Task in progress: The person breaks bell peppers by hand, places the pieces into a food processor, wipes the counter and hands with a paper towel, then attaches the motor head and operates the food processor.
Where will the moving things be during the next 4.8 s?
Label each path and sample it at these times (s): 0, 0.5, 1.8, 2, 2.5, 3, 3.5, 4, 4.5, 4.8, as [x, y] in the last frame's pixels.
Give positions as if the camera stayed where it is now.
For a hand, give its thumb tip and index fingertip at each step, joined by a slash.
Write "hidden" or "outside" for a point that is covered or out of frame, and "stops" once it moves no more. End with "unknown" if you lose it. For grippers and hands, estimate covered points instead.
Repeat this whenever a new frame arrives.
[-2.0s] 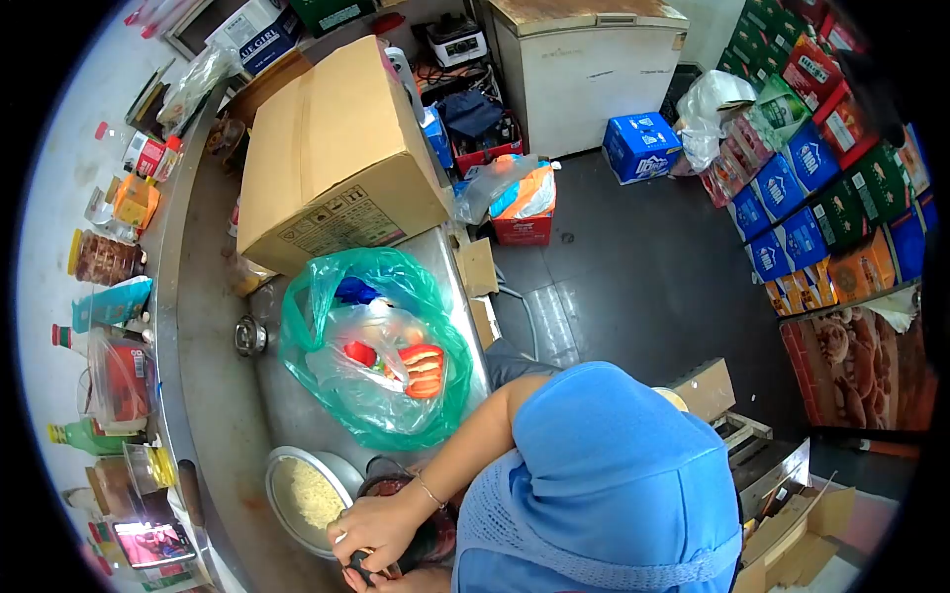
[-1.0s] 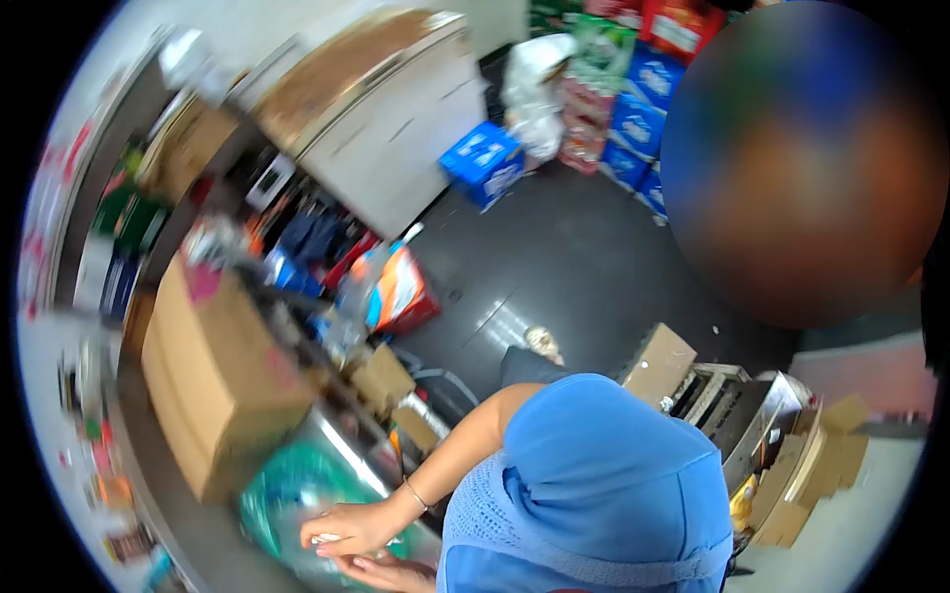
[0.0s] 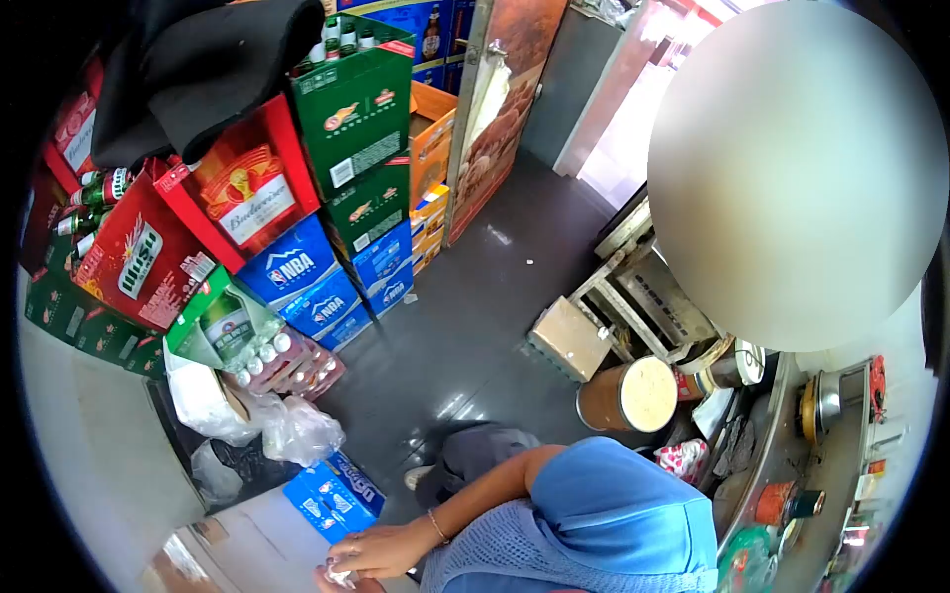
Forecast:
crumpled white paper towel: [340, 575] hidden [263, 429] hidden hidden hidden hidden hidden hidden hidden
stack of flat brown cardboard boxes: [233, 397] [233, 397] [233, 397] [202, 363] [134, 358] [122, 331] [128, 383] [300, 576] outside outside
large clear bag of white containers: [205, 403] [205, 403] [205, 403] [205, 403] [159, 397] [103, 411] [160, 519] outside hidden hidden
left hand: [315, 578]/[314, 560] [198, 515]/[187, 506] [242, 424]/[253, 433] [230, 412]/[233, 409] [117, 431]/[116, 428] unknown
right hand: [372, 573]/[342, 568] [233, 483]/[221, 475] [229, 403]/[243, 398] [215, 399]/[216, 392] [153, 391]/[154, 388] [152, 377]/[154, 371] [192, 442]/[172, 422] outside outside outside

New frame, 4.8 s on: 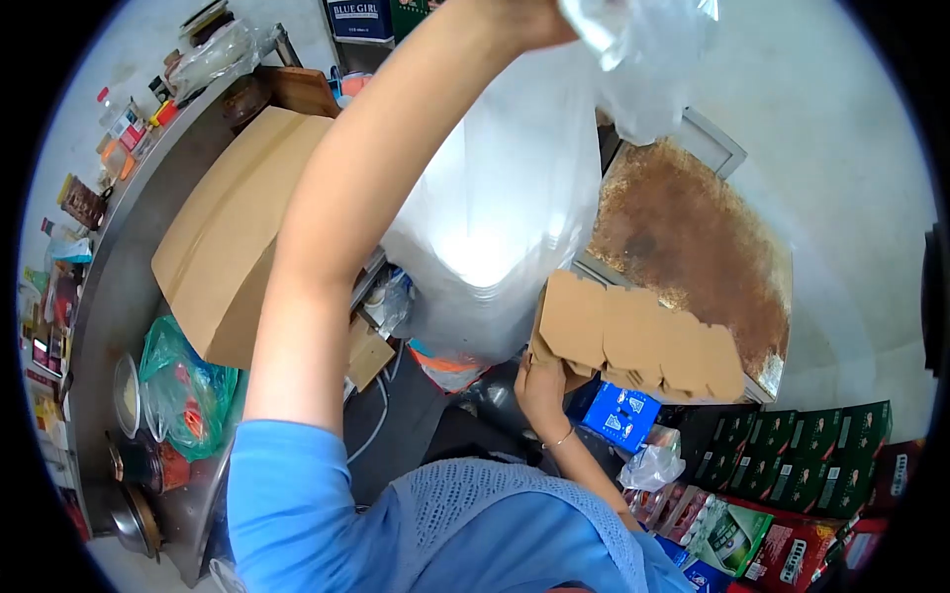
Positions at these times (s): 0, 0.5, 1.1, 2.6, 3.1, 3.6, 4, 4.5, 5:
stack of flat brown cardboard boxes: [631, 341] [593, 282] [469, 206] stops
large clear bag of white containers: [497, 200] [464, 235] [515, 303] stops
small plastic bag with green print: [653, 461] [653, 461] [653, 461] [629, 479] [645, 486] [535, 384] [521, 393] stops
left hand: outside [418, 268]/[422, 267] [442, 385]/[440, 395] [728, 344]/[726, 345] [745, 349]/[739, 351] [500, 380]/[502, 390] [571, 420]/[577, 430] [525, 485]/[526, 493] [560, 408]/[556, 418]
right hand: [526, 357]/[530, 343] [515, 320]/[513, 294] [592, 420]/[599, 413] [667, 483]/[663, 484] [687, 488]/[680, 487] [619, 387]/[608, 390] [732, 355]/[749, 336] [726, 361]/[744, 337] [728, 364]/[746, 342]

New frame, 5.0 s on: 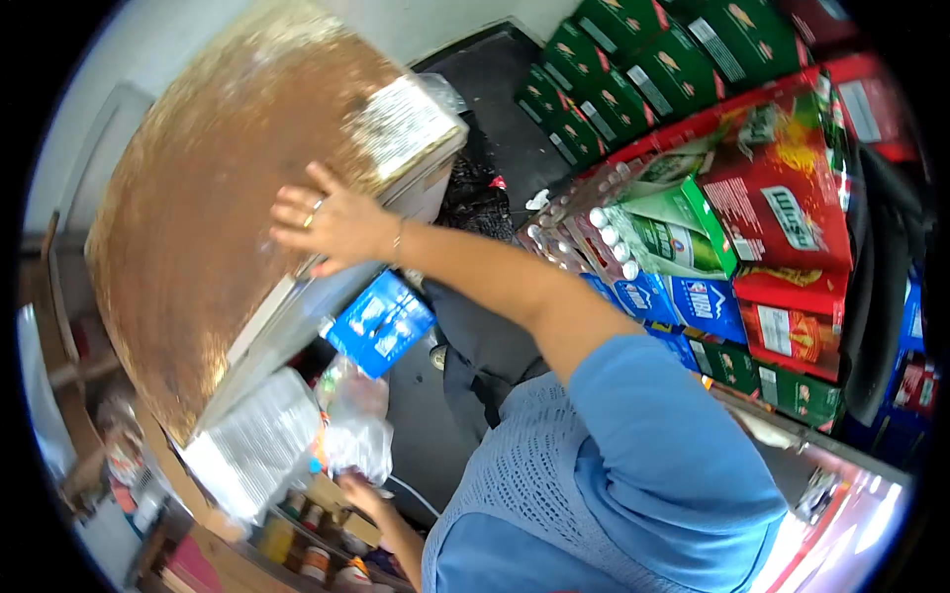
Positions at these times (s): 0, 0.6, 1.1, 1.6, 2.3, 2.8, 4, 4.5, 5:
bunch of black and clear plastic bags: [472, 185] [472, 185] [472, 185] [483, 182] [497, 179] [506, 247] [329, 476] [210, 528] [137, 487]
left hand: [345, 470]/[356, 471] [373, 157]/[377, 170] [360, 154]/[362, 171] unknown
right hand: [318, 270]/[282, 233] [472, 234]/[470, 226] [427, 158]/[431, 129] unknown

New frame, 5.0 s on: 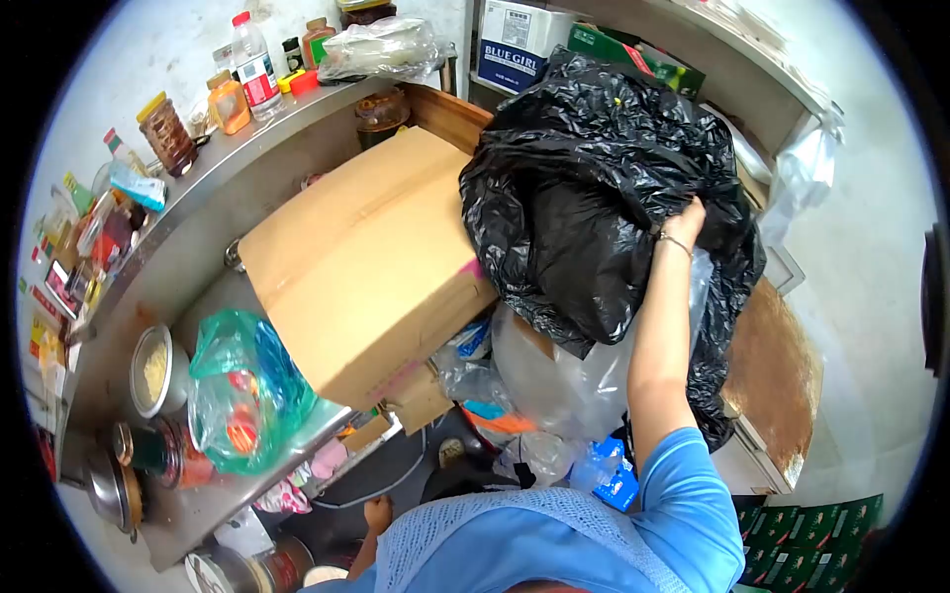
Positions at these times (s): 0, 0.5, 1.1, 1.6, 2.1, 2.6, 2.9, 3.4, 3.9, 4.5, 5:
crumpled white paper towel: hidden hidden hidden hidden [548, 562] outside outside outside outside outside [203, 456]
bunch of black and clear plastic bags: [609, 230] [577, 263] [588, 300] stops
left hand: [384, 495]/[389, 503] [357, 466]/[359, 472] [415, 441]/[412, 446] [471, 514]/[465, 521] [578, 536]/[568, 554] outside/[618, 592] [551, 548]/[556, 538] outside outside outside/[306, 589] [228, 541]/[222, 533]
right hand: [689, 191]/[680, 175] [619, 231]/[614, 231] [609, 478]/[594, 488] outside outside/[591, 585] outside outside outside outside outside [205, 464]/[204, 455]

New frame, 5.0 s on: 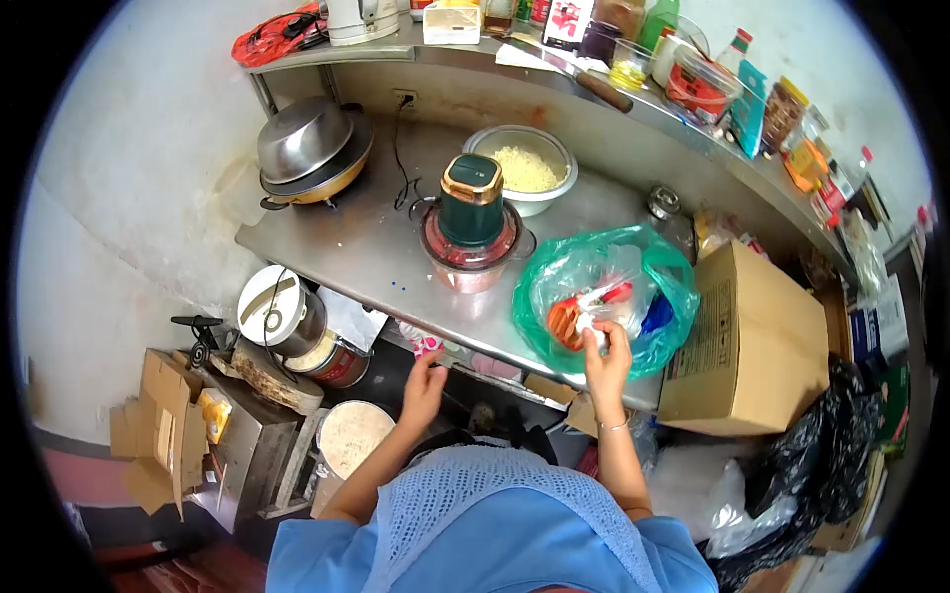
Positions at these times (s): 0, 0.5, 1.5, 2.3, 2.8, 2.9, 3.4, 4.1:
dark green food processor motor head with lid: [472, 203] [472, 203] [476, 212] [492, 227] [492, 230] [489, 227] [350, 216] [370, 243]
left hand: [443, 370]/[439, 354] [510, 131]/[501, 128] [514, 137]/[495, 148] [425, 202]/[434, 206] [423, 195]/[432, 194] [423, 197]/[434, 196] [323, 186]/[337, 186] [342, 220]/[345, 228]
right hand: [584, 336]/[593, 330] [577, 367]/[575, 360] [522, 218]/[517, 216] [524, 249]/[532, 274] [531, 250]/[532, 278] [532, 243]/[531, 272] [402, 247]/[411, 266] [405, 277]/[408, 292]

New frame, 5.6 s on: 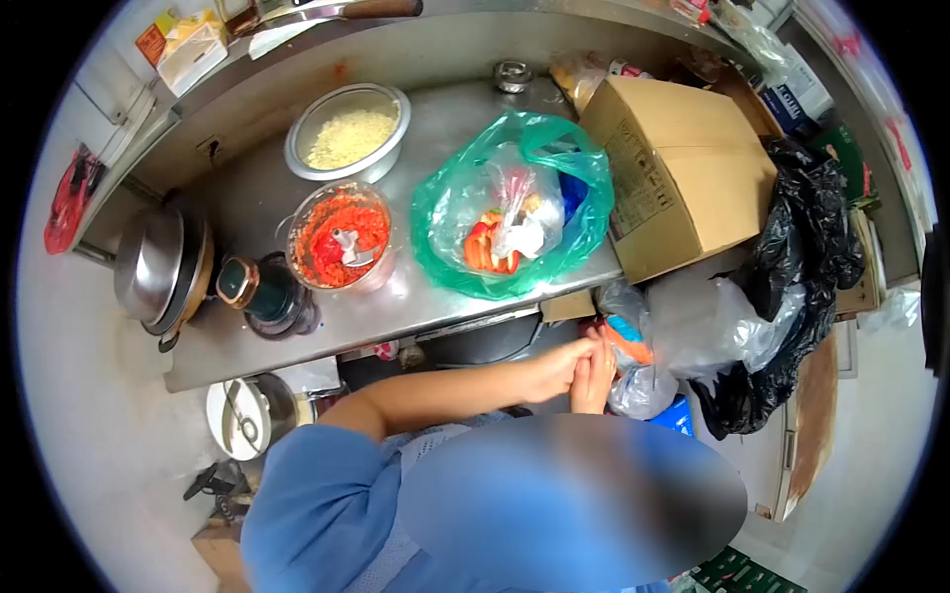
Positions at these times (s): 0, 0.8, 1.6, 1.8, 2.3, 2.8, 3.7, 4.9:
red bell pepper: [488, 246] [479, 246] [324, 227] [321, 227] [328, 225] [316, 214] [382, 193] [335, 215]
left hand: [593, 328]/[609, 337] [267, 259]/[327, 241] [316, 195]/[321, 192] [306, 194]/[310, 195] [315, 193]/[318, 194] [308, 183]/[312, 187] [278, 186]/[286, 192] [323, 180]/[333, 193]
right hand: [582, 354]/[595, 333] [495, 237]/[489, 223] [318, 208]/[323, 198] [310, 203]/[314, 198] [315, 198]/[318, 190] [311, 186]/[314, 183] [391, 155]/[383, 154] [329, 184]/[338, 193]

